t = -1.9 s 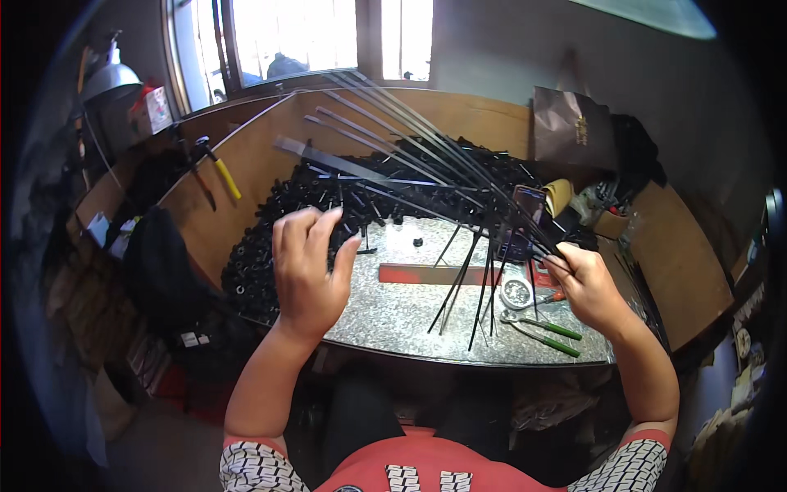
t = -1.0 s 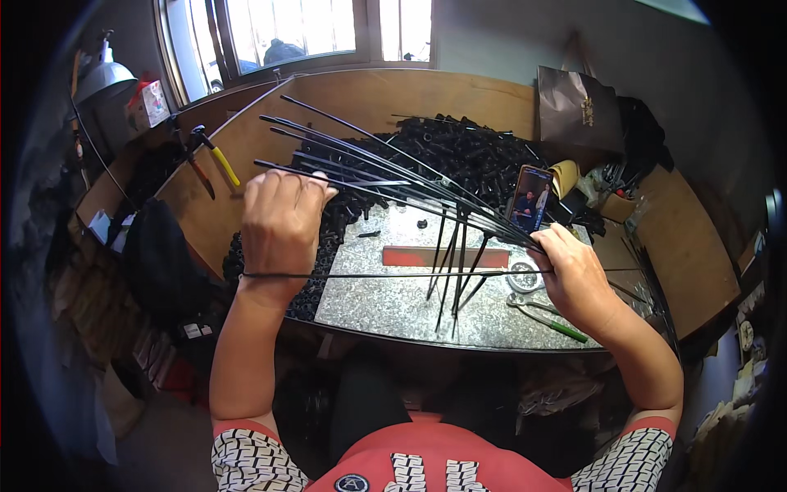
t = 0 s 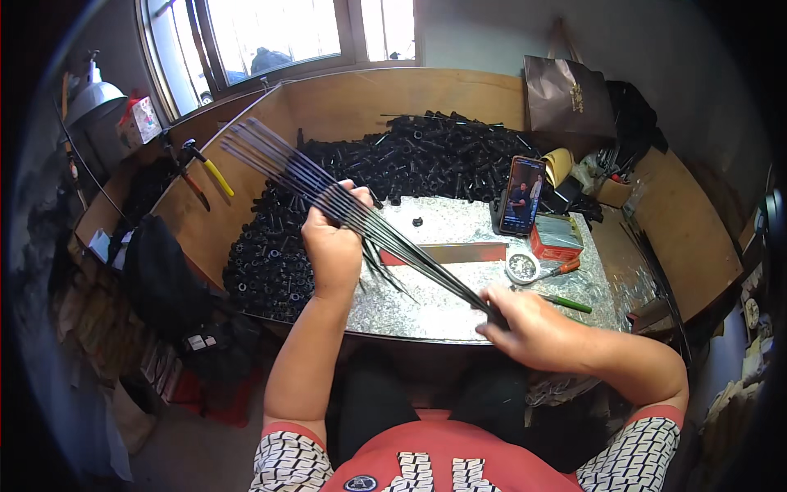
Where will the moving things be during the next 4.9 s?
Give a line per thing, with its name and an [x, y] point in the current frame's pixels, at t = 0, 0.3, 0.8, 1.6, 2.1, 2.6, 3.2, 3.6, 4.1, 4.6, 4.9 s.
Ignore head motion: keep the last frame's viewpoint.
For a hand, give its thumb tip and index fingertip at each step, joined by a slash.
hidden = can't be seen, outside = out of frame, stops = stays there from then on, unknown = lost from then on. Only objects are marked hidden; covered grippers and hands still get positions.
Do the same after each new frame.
bundle of black umbrella ribs: [375, 230] [412, 230] [426, 277] [407, 320] [433, 304] [433, 301] [438, 298] hidden hidden hidden [438, 295]
left hand: [364, 197]/[357, 185] [406, 213]/[406, 210] [449, 283]/[459, 268] [429, 355]/[436, 308] [433, 360]/[441, 300] [438, 356]/[439, 302] [448, 355]/[444, 299] unknown
right hand: [483, 329]/[485, 305] [490, 356]/[482, 344] [446, 369]/[451, 380] [445, 381]/[445, 369] [553, 235]/[553, 235] [563, 227]/[562, 228] [570, 224]/[567, 221] [484, 244]/[469, 232] [479, 244]/[473, 240] [471, 243]/[457, 234] [467, 241]/[457, 234]

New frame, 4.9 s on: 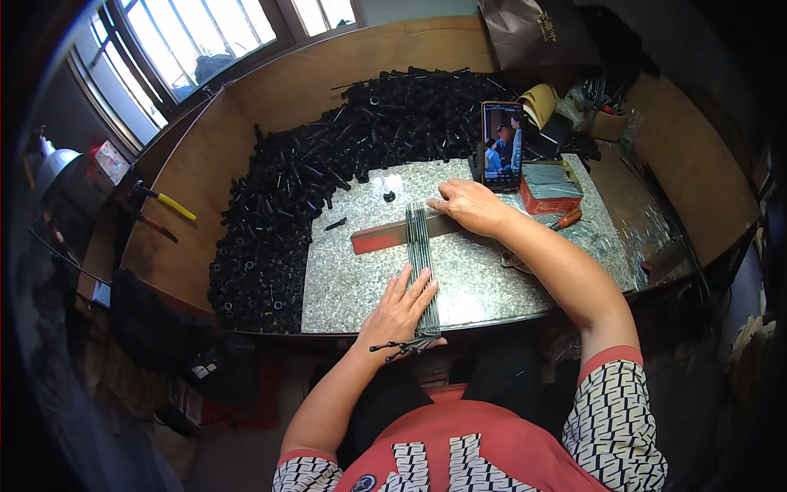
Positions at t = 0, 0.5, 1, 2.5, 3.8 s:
right hand: [447, 209]/[434, 202] [446, 209]/[430, 202] [438, 209]/[414, 203] [486, 185]/[460, 168] [465, 204]/[448, 196]

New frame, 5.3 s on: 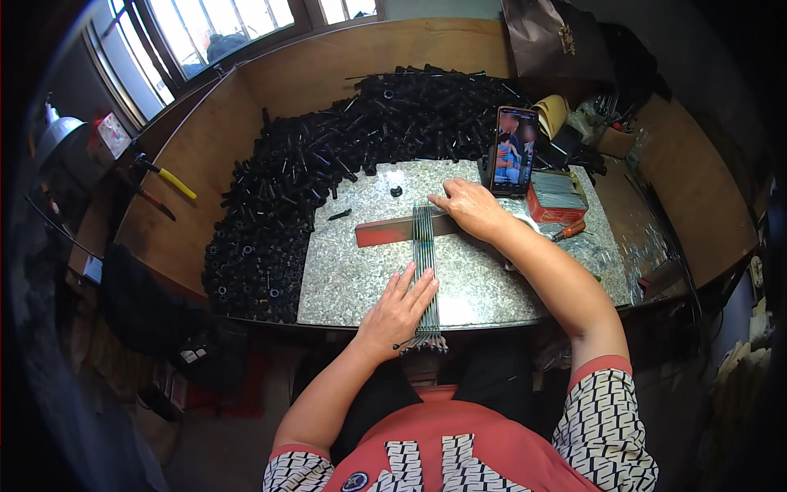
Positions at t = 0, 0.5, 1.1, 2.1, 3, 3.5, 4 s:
bundle of black umbrella ribs: [425, 276] [425, 276] [425, 277] [426, 287] [423, 293] stops
right hand: [448, 205]/[434, 196] [447, 206]/[431, 195] [463, 210]/[439, 195] [556, 200]/[560, 193] [510, 338]/[505, 336] [446, 395]/[445, 379] [442, 380]/[439, 369]

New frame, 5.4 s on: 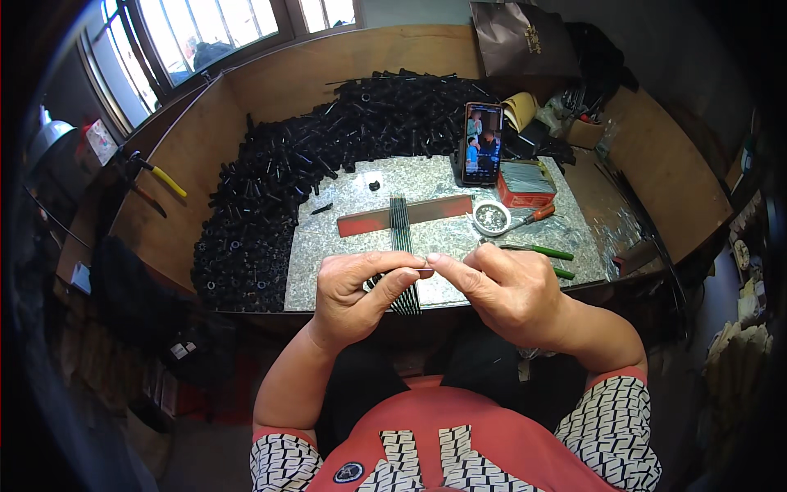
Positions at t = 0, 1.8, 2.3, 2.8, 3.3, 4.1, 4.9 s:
bundle of black umbrella ribs: [402, 255] [418, 270] [414, 258] [390, 288] [502, 227] [436, 280] [421, 315]
left hand: [412, 270]/[421, 262] [428, 320]/[432, 269] [418, 235]/[411, 244] [356, 262]/[370, 267] [440, 346]/[452, 339] [437, 276]/[435, 232] [281, 224]/[277, 207]
right hand: [474, 282]/[439, 254] [436, 204]/[433, 194] [473, 25]/outside [440, 294]/[408, 299] [470, 234]/[461, 253] [421, 339]/[416, 335] [409, 304]/[410, 314]

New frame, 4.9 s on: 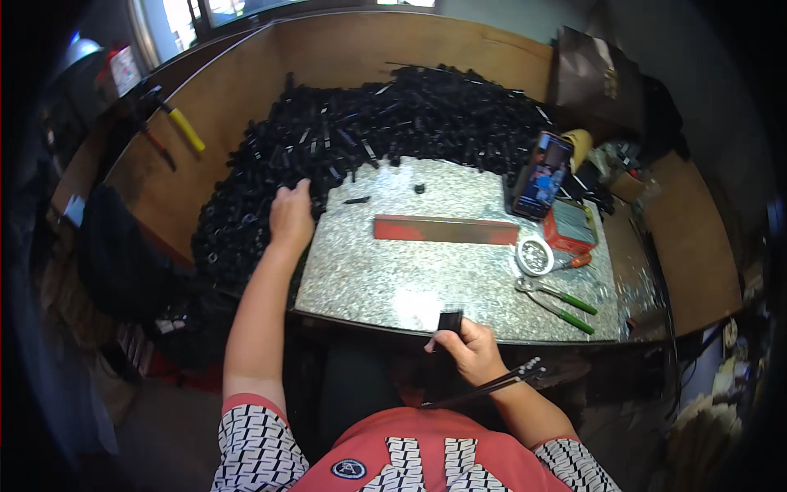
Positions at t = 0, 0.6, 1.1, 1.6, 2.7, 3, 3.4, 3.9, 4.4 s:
bundle of black umbrella ribs: [448, 344] [445, 338] [443, 331] [442, 329] [439, 325] [439, 326] [439, 326] [439, 325] [441, 336]
small black plastic notch with stem: hidden [299, 193] [416, 254] [410, 280] [420, 283] [422, 285] [426, 287] [428, 291] [430, 299]
left hand: [306, 204]/[306, 183] [309, 195]/[309, 190] [419, 253]/[423, 241] [407, 277]/[414, 257] [415, 281]/[421, 261] [416, 284]/[424, 265] [419, 288]/[427, 267] [421, 307]/[427, 288] [426, 314]/[434, 295]
right hand: [439, 331]/[435, 340] [435, 329]/[433, 338] [433, 328]/[431, 335] [436, 322]/[430, 331] [432, 323]/[426, 331] [432, 323]/[425, 329] [431, 324]/[424, 328] [430, 326]/[425, 328] [431, 335]/[431, 337]

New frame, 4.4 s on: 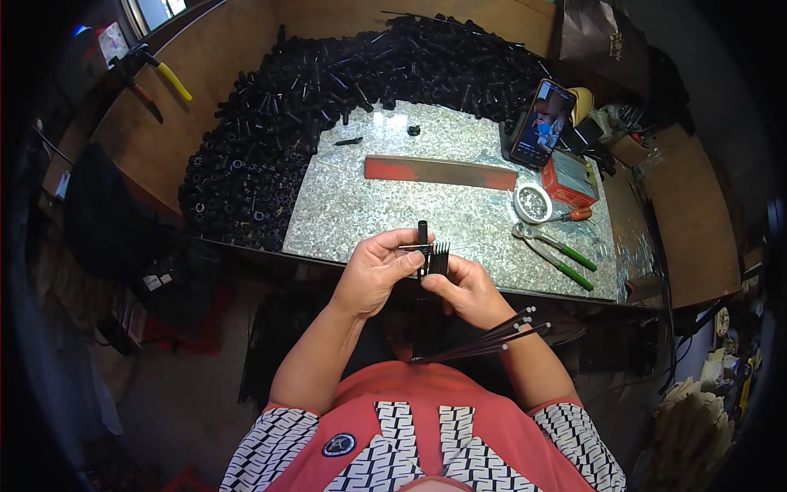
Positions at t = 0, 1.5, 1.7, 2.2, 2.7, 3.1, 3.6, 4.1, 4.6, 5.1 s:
bundle of black umbrella ribs: [434, 280] [427, 306] [427, 300] [425, 297] [422, 283] [431, 279] [434, 292] [439, 292] [430, 293] [422, 300]
black plastic runner sleeve: hidden hidden hidden hidden [448, 119] [447, 196] [441, 217] [442, 222] [440, 224] [431, 223]
left hand: [419, 255]/[428, 235] [409, 251]/[436, 248] [408, 250]/[431, 250] [408, 242]/[436, 238] [409, 242]/[438, 238] [422, 244]/[447, 236] [426, 247]/[453, 260] [431, 258]/[458, 265] [422, 253]/[453, 258] [414, 250]/[444, 256]
right hand: [424, 279]/[424, 282] [417, 285]/[417, 286] [432, 295]/[439, 293] [469, 124]/[470, 122] [457, 109]/[457, 106] [458, 164]/[445, 167] [444, 204]/[432, 183] [440, 226]/[439, 198] [436, 223]/[436, 200] [430, 268]/[430, 251]

